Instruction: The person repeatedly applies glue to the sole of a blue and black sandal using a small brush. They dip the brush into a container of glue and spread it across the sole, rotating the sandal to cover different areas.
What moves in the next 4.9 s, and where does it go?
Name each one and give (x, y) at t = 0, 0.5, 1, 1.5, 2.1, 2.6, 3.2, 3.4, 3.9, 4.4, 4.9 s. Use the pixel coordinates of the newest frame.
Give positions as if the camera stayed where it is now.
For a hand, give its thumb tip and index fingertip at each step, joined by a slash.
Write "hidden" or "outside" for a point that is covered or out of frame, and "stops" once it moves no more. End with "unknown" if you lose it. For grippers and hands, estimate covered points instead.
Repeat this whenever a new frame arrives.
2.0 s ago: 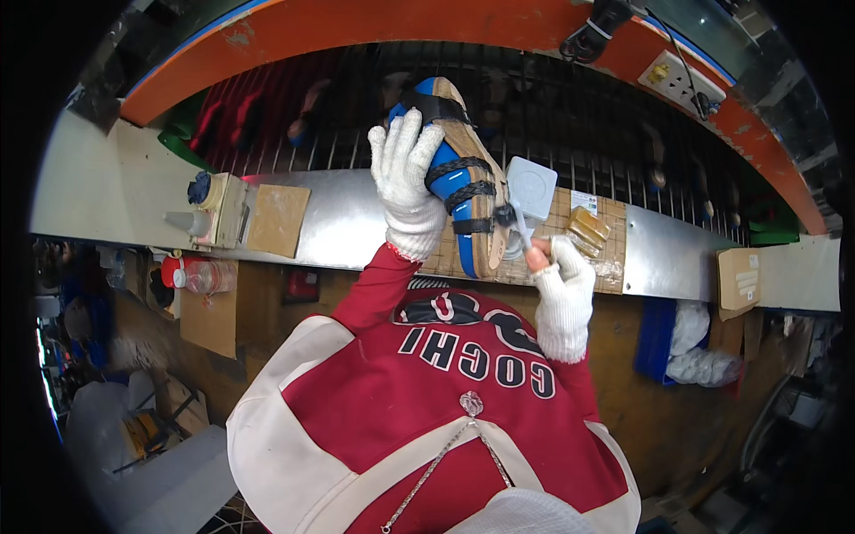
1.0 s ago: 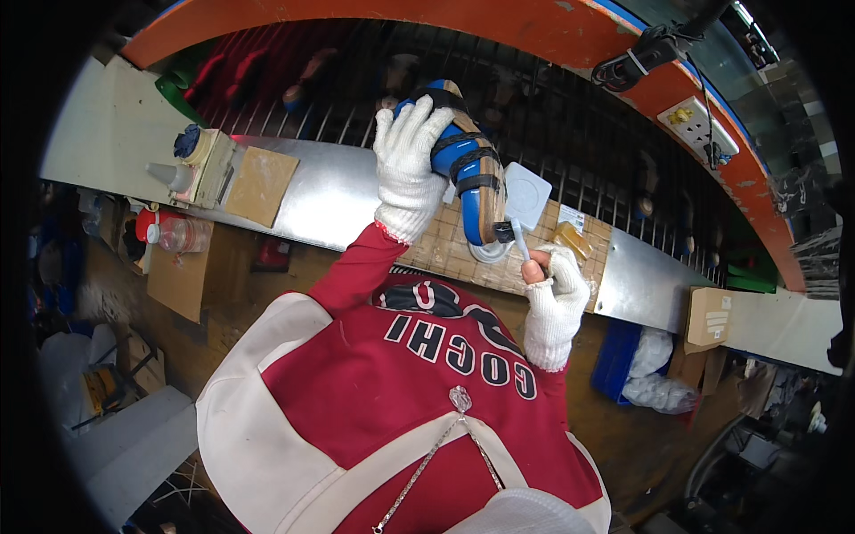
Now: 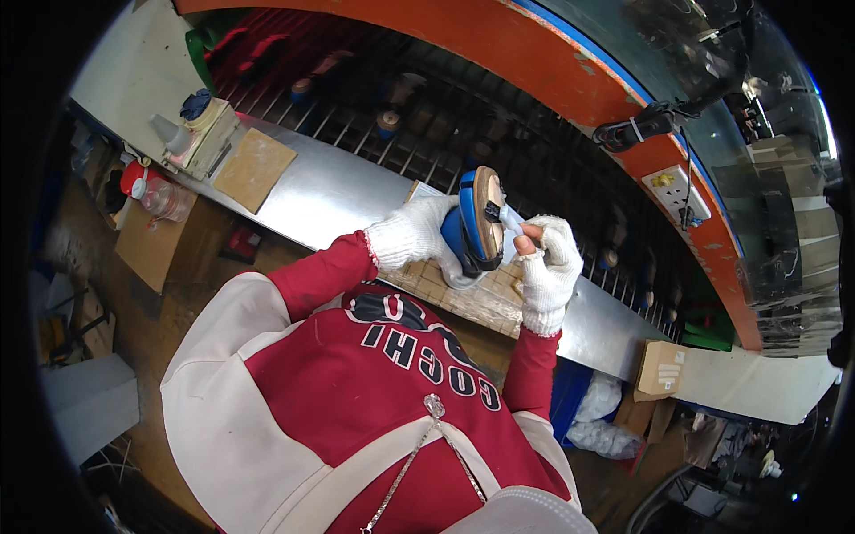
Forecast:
blue and black sandal: (476, 220) (466, 260) (410, 232) (361, 213) (454, 238) (453, 244) (452, 237) (459, 239) (460, 240) (461, 231) (459, 214)
small white glue brush: (510, 220) (505, 248) (480, 297) (471, 282) (508, 252) (513, 209) (503, 233) (518, 221) (523, 224) (493, 258) (482, 284)
left hand: (453, 282)/(469, 216) (443, 315)/(473, 276) (373, 179)/(422, 178) (341, 178)/(373, 184) (442, 215)/(455, 208) (450, 237)/(455, 211) (451, 209)/(464, 203) (458, 215)/(469, 205) (461, 220)/(467, 200) (461, 198)/(470, 197) (453, 173)/(467, 181)
right hand: (513, 240)/(520, 228) (506, 260)/(513, 248) (487, 315)/(492, 314) (477, 301)/(483, 299) (518, 279)/(530, 270) (523, 236)/(531, 231) (513, 255)/(523, 248) (529, 250)/(540, 244) (533, 255)/(549, 248) (503, 282)/(518, 274) (499, 295)/(512, 288)

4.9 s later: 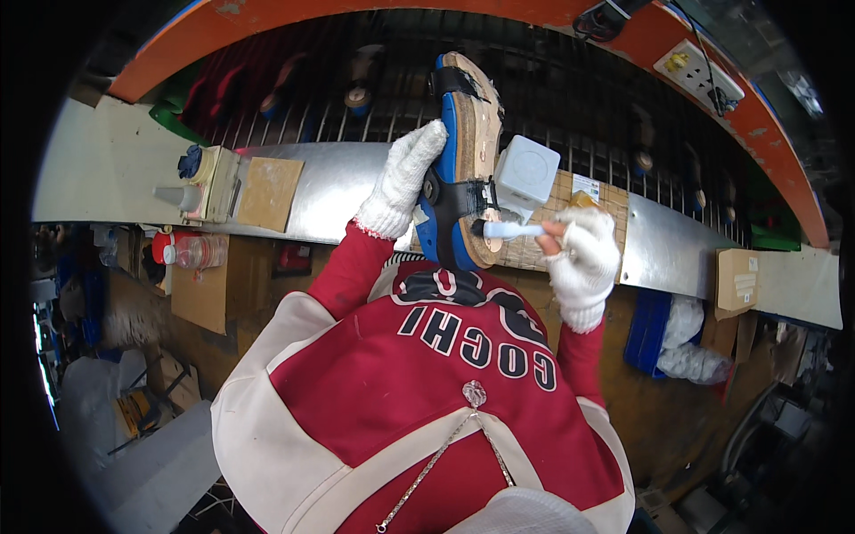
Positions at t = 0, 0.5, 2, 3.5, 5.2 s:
blue and black sandal: (464, 163) (435, 168) (442, 203) (480, 265) (555, 132)
small white glue brush: (512, 230) (510, 229) (486, 188) (489, 229) (608, 163)
left hand: (438, 124)/(462, 127) (411, 130)/(428, 129) (429, 140)/(472, 158) (480, 231)/(503, 284) (439, 134)/(429, 125)
right hand: (534, 237)/(545, 225) (528, 247)/(531, 238) (512, 197)/(517, 178) (525, 222)/(524, 206) (572, 144)/(580, 157)

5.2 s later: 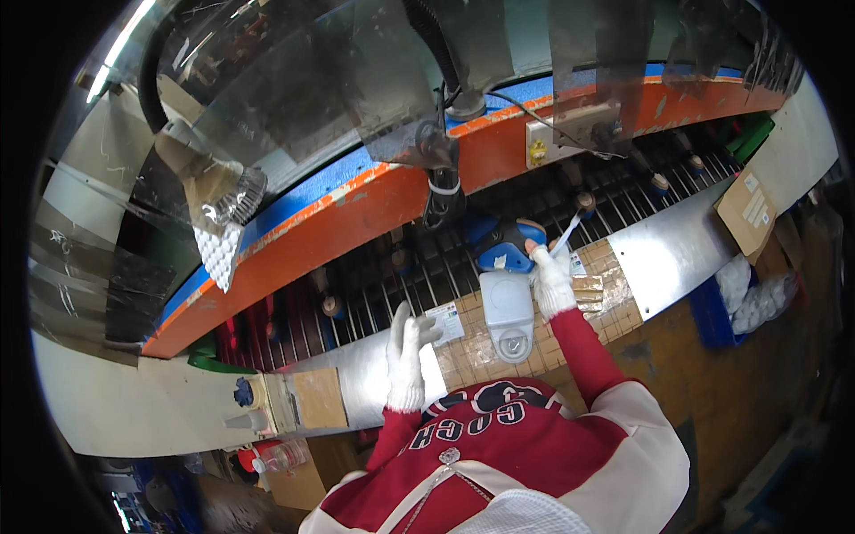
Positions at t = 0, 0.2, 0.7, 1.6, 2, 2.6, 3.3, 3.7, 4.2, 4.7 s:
blue and black sandal: (505, 246) (507, 221) (477, 229) stops
blue and black sandal: (580, 190) (580, 190) (571, 210) (541, 270) (457, 368) (284, 413) (415, 389) (433, 385) (431, 408) (415, 416)
small white glue brush: (566, 234) (536, 202) (552, 215) (594, 252) (560, 315) (529, 331) (531, 332) (505, 346) (462, 306) (463, 327)
left hand: (413, 321)/(407, 306) (382, 341)/(380, 333) (373, 315)/(369, 312) (501, 319)/(493, 282) (456, 387)/(469, 352) (312, 440)/(282, 393) (386, 361)/(355, 343) (439, 345)/(403, 353) (448, 366)/(426, 377) (431, 372)/(406, 382)
right hand: (527, 242)/(542, 244) (505, 226)/(529, 212) (544, 203)/(559, 186) (579, 303)/(589, 275) (564, 328)/(565, 324) (545, 340)/(549, 335) (549, 343)/(548, 342) (529, 362)/(528, 347) (491, 331)/(493, 317) (493, 333)/(490, 319)

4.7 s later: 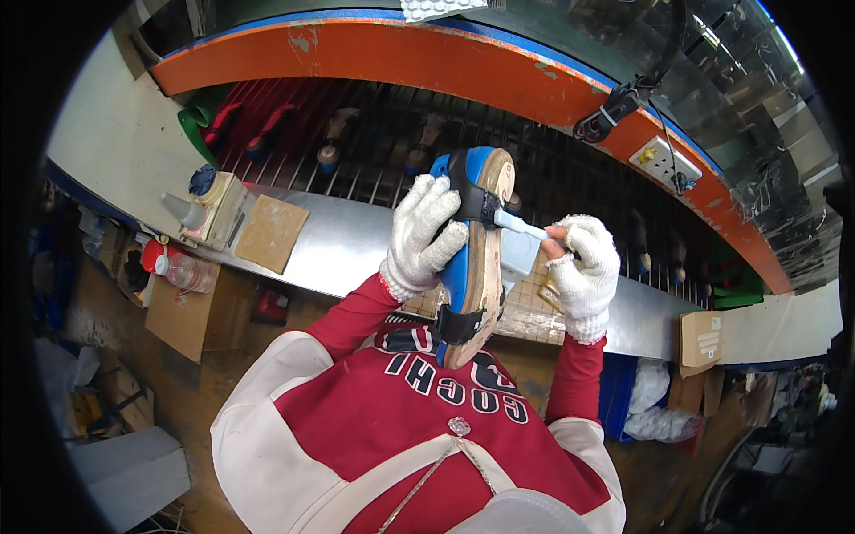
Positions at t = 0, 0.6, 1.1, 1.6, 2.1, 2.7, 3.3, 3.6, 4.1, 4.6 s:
blue and black sandal: (473, 256) (480, 248) (482, 238) (471, 225) (486, 223) (471, 220) (466, 217) (471, 220) (478, 218) (486, 216)
small white glue brush: (521, 226) (533, 206) (521, 242) (508, 273) (526, 242) (514, 277) (515, 248) (516, 272) (525, 246) (533, 242)
left hand: (465, 246)/(470, 227) (470, 237)/(477, 218) (475, 227)/(475, 206) (472, 214)/(464, 186) (492, 214)/(472, 180) (461, 202)/(460, 167) (459, 203)/(459, 164) (459, 203)/(461, 160) (464, 204)/(466, 159) (474, 228)/(471, 171)
right hand: (542, 246)/(549, 234) (559, 228)/(569, 218) (542, 263)/(552, 250) (527, 291)/(541, 276) (547, 267)/(553, 258) (525, 302)/(525, 299) (527, 272)/(536, 262) (527, 293)/(531, 285) (536, 266)/(544, 257) (542, 260)/(547, 252)

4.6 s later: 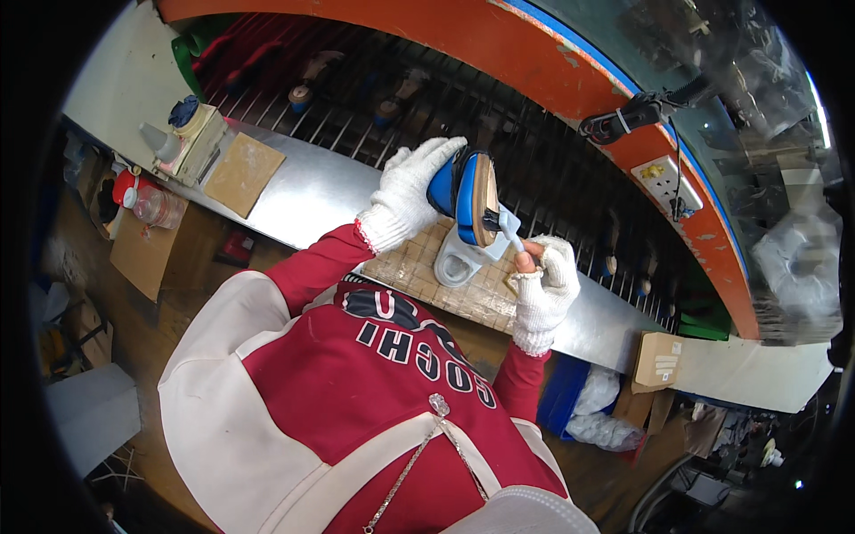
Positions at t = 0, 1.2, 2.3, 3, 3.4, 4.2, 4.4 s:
blue and black sandal: (466, 194) (455, 255) (371, 219) (461, 252) (461, 247) (469, 239) (468, 239)
small white glue brush: (510, 232) (510, 252) (464, 284) (516, 234) (531, 203) (537, 219) (537, 220)
left hand: (452, 204)/(461, 143) (433, 279)/(460, 243) (340, 173)/(392, 184) (466, 240)/(472, 222) (468, 242)/(472, 218) (486, 215)/(486, 207) (484, 215)/(484, 207)
right hand: (517, 253)/(523, 246) (514, 266)/(517, 261) (476, 297)/(473, 300) (520, 264)/(531, 258) (538, 234)/(550, 230) (549, 248)/(563, 242) (549, 249)/(563, 242)

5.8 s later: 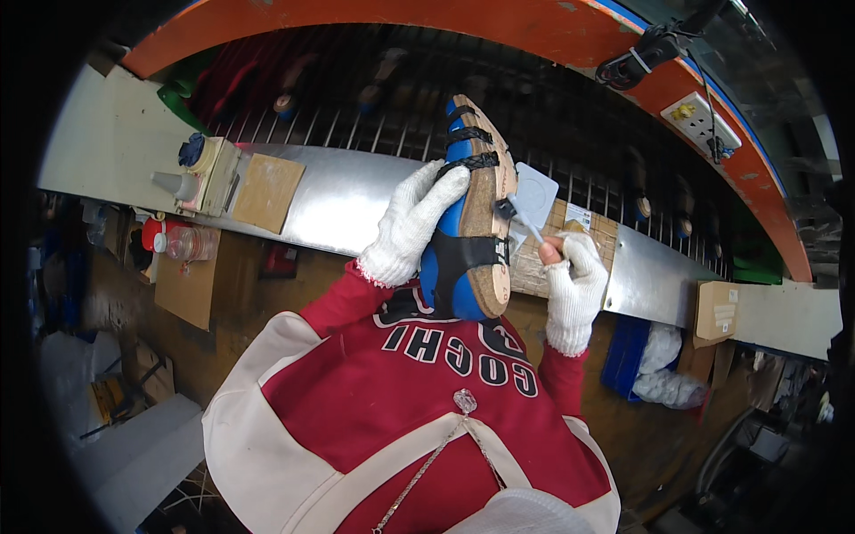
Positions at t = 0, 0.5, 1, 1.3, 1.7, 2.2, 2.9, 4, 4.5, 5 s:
blue and black sandal: (474, 214) (464, 208) (459, 198) (455, 193) (459, 188) (468, 200) (435, 190) (451, 221) (460, 260) (457, 195)
small white glue brush: (526, 222) (520, 188) (511, 210) (506, 218) (507, 228) (523, 206) (498, 235) (502, 212) (491, 237) (469, 235)
left hand: (460, 172)/(470, 168) (464, 173)/(463, 165) (465, 162)/(462, 152) (467, 160)/(464, 145) (464, 151)/(460, 138) (465, 157)/(472, 148) (437, 157)/(430, 144) (499, 229)/(512, 201) (453, 222)/(495, 262) (441, 147)/(475, 164)
right hand: (539, 247)/(545, 241) (537, 219)/(551, 211) (532, 233)/(543, 223) (530, 239)/(541, 229) (528, 246)/(538, 233) (534, 230)/(539, 221) (522, 258)/(533, 246) (516, 228)/(524, 210) (518, 242)/(521, 225) (509, 253)/(516, 247)

